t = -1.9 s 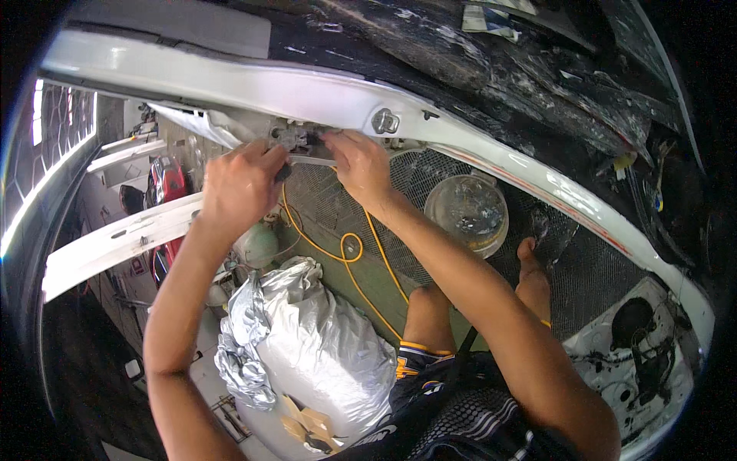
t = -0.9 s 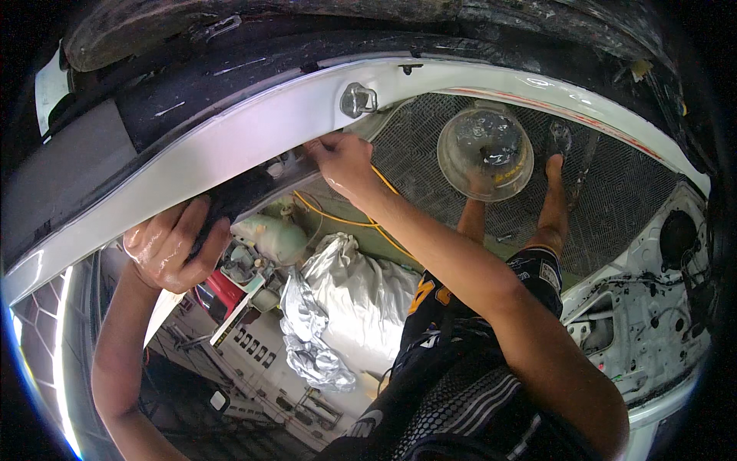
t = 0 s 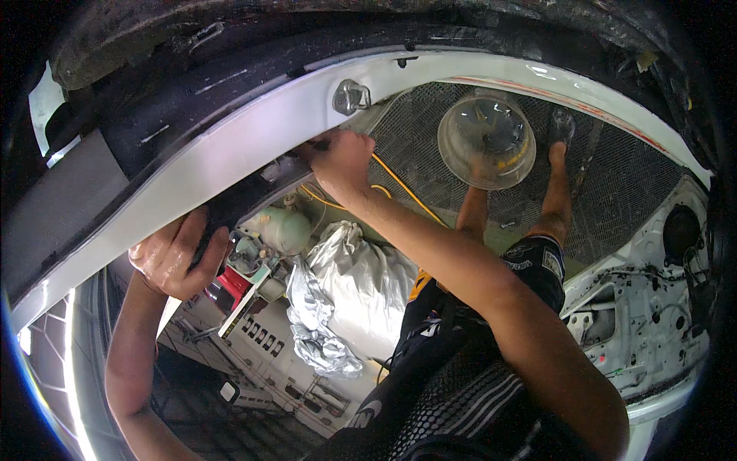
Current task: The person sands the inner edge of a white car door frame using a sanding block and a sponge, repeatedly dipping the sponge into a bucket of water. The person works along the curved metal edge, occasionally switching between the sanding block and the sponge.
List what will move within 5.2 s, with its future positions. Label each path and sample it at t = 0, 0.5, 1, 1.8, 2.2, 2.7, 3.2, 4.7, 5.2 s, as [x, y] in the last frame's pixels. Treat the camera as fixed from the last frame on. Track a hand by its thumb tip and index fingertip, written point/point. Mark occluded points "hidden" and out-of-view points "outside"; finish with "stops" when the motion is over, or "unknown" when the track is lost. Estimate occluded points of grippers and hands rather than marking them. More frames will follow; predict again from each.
dark blue wet rag: [205, 240] [206, 239] [207, 245] [213, 235] [344, 213] [403, 194] [368, 234] [403, 212] [443, 170]
black and yellow sanding block: [316, 145] [319, 141] [316, 149] [326, 155] [391, 151] [416, 146] [393, 207] [426, 183] [450, 101]
left hand: [218, 231]/[222, 230] [219, 236]/[220, 232] [217, 238]/[215, 226] [234, 229]/[221, 227] [347, 226]/[336, 206] [399, 167]/[401, 162] [386, 240]/[380, 203] [411, 192]/[403, 179] [484, 177]/[461, 139]
right hand: [298, 144]/[311, 142] [292, 151]/[314, 114] [294, 161]/[299, 118] [322, 156]/[317, 147] [394, 148]/[394, 140] [430, 146]/[422, 131] [402, 228]/[386, 186] [436, 188]/[427, 180] [453, 122]/[450, 115]

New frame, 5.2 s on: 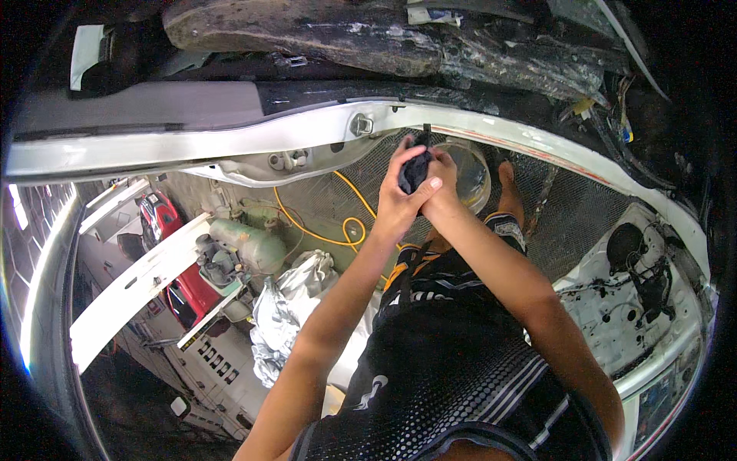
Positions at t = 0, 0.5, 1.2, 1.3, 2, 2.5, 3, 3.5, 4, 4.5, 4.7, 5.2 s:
dark blue wet rag: [413, 172] [292, 195] [246, 179] [244, 182] [249, 181] [248, 188] [249, 186] [249, 185] [250, 184] [341, 204] [375, 221] [392, 232]
black and yellow sanding block: [424, 137] [307, 169] [312, 160] [310, 163] [318, 164] [317, 164] [299, 162] [277, 174] [332, 165] [438, 161] [416, 174] [394, 190]
left hand: [438, 177]/[426, 155] [288, 185]/[285, 177] [252, 186]/[257, 189] [253, 186]/[255, 191] [256, 188]/[266, 177] [253, 190]/[262, 189] [256, 188]/[259, 183] [252, 188]/[261, 176] [254, 188]/[262, 177] [364, 202]/[352, 187] [381, 199]/[380, 183] [375, 190]/[382, 203]
right hand: [424, 151]/[423, 147] [335, 176]/[327, 161] [316, 166]/[308, 160] [316, 165]/[309, 161] [316, 173]/[312, 168] [336, 180]/[323, 169] [321, 183]/[303, 160] [297, 187]/[292, 180] [348, 176]/[345, 165] [448, 178]/[448, 165] [427, 195]/[429, 178] [410, 188]/[405, 181]

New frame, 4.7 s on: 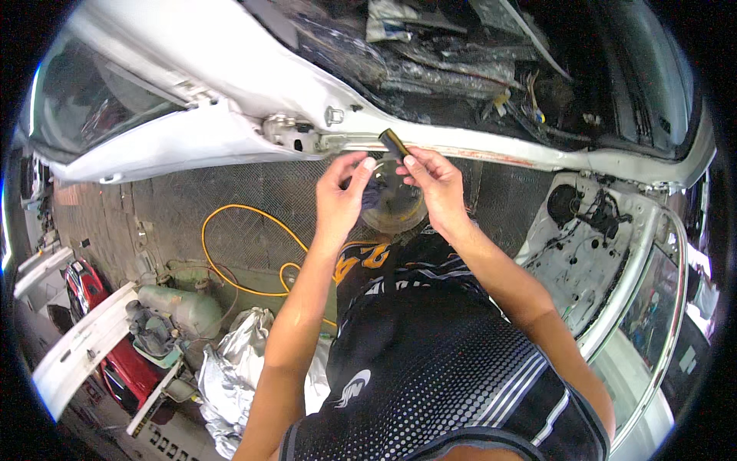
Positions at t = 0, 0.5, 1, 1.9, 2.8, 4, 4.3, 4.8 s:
dark blue wet rag: [363, 192] [389, 188] [452, 179] [459, 129] [440, 199] [411, 181] [399, 202] [392, 201]
black and yellow sanding block: [394, 145] [388, 145] [432, 127] [386, 133] [397, 201] [393, 189] [377, 208] [355, 200]
left hand: [371, 164]/[363, 157] [372, 146]/[377, 160] [436, 121]/[439, 129] [385, 131]/[389, 133] [402, 205]/[401, 203] [392, 190]/[394, 191] [382, 209]/[379, 208] [354, 208]/[345, 204]
right hand: [408, 160]/[404, 150] [404, 138]/[394, 140] [449, 115]/[438, 116] [462, 108]/[440, 114] [409, 185]/[412, 198] [393, 182]/[399, 177] [376, 196]/[386, 202] [362, 190]/[362, 195]

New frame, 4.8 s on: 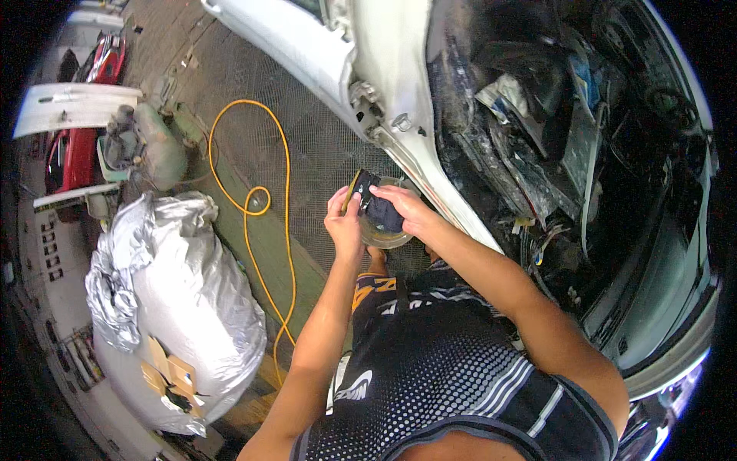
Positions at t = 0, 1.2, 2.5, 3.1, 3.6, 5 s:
dark blue wet rag: [385, 214] [392, 179] [332, 73] stops
black and yellow sanding block: [360, 190] [396, 145] [349, 106] [337, 101] [342, 103] [333, 106]
left hand: [355, 194]/[351, 187] [397, 170]/[393, 157] [324, 81]/[345, 79] stops
right hand: [373, 188]/[369, 191] [407, 140]/[404, 145] [349, 124]/[346, 113] [334, 119]/[336, 110] [342, 121]/[346, 109] [336, 129]/[338, 117]

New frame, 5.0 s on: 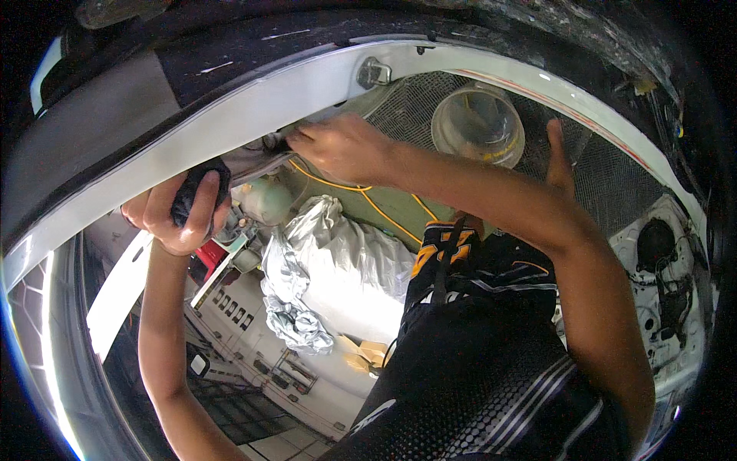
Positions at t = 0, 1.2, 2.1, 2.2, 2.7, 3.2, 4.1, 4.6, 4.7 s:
dark blue wet rag: [199, 191] [196, 195] [195, 199] [194, 204] [195, 200] [193, 197] [267, 230] [309, 274] [305, 270]
black and yellow sanding block: [284, 139] [289, 135] [282, 143] [259, 155] [262, 154] [237, 162] [276, 137] [269, 128] [313, 128]
left hand: [223, 184]/[221, 180] [222, 175]/[210, 174] [217, 175]/[214, 176] [216, 177]/[213, 179] [218, 175]/[214, 178] [223, 176]/[215, 173] [264, 228]/[264, 209] [315, 269]/[324, 255] [317, 265]/[327, 250]
right hand: [313, 156]/[303, 141] [304, 148]/[295, 139] [307, 154]/[289, 141] [293, 165]/[275, 152] [285, 162]/[273, 152] [267, 175]/[267, 163] [287, 163]/[273, 148] [303, 157]/[289, 146] [347, 154]/[324, 139]

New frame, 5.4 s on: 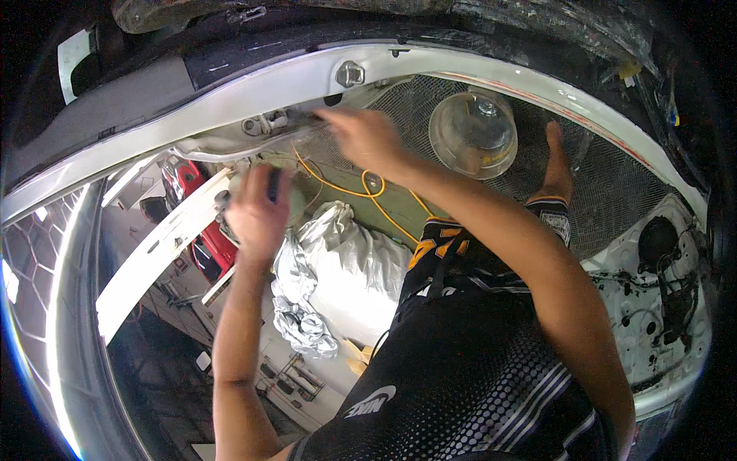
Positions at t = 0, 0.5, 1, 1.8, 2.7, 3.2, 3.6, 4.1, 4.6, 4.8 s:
dark blue wet rag: [274, 187] [394, 195] [491, 130] [288, 170] [187, 168] [188, 171] [182, 175] stops
black and yellow sanding block: [305, 116] [455, 121] [511, 118] [304, 140] [261, 133] [257, 138] [241, 142] [250, 138] [280, 130] [272, 137]
left hand: [290, 172]/[275, 169] [403, 207]/[397, 173] [496, 135]/[488, 123] [310, 168]/[293, 150] [205, 152]/[183, 149] [203, 150]/[179, 149] [202, 152]/[176, 152] [203, 151]/[175, 154] stops
right hand: [335, 129]/[320, 111] [453, 125]/[452, 113] [504, 118]/[506, 113] [325, 147]/[310, 131] [276, 141]/[273, 137] [262, 138]/[257, 132] [255, 144]/[242, 129] [258, 139]/[237, 123] [289, 138]/[284, 124] [286, 144]/[285, 129]

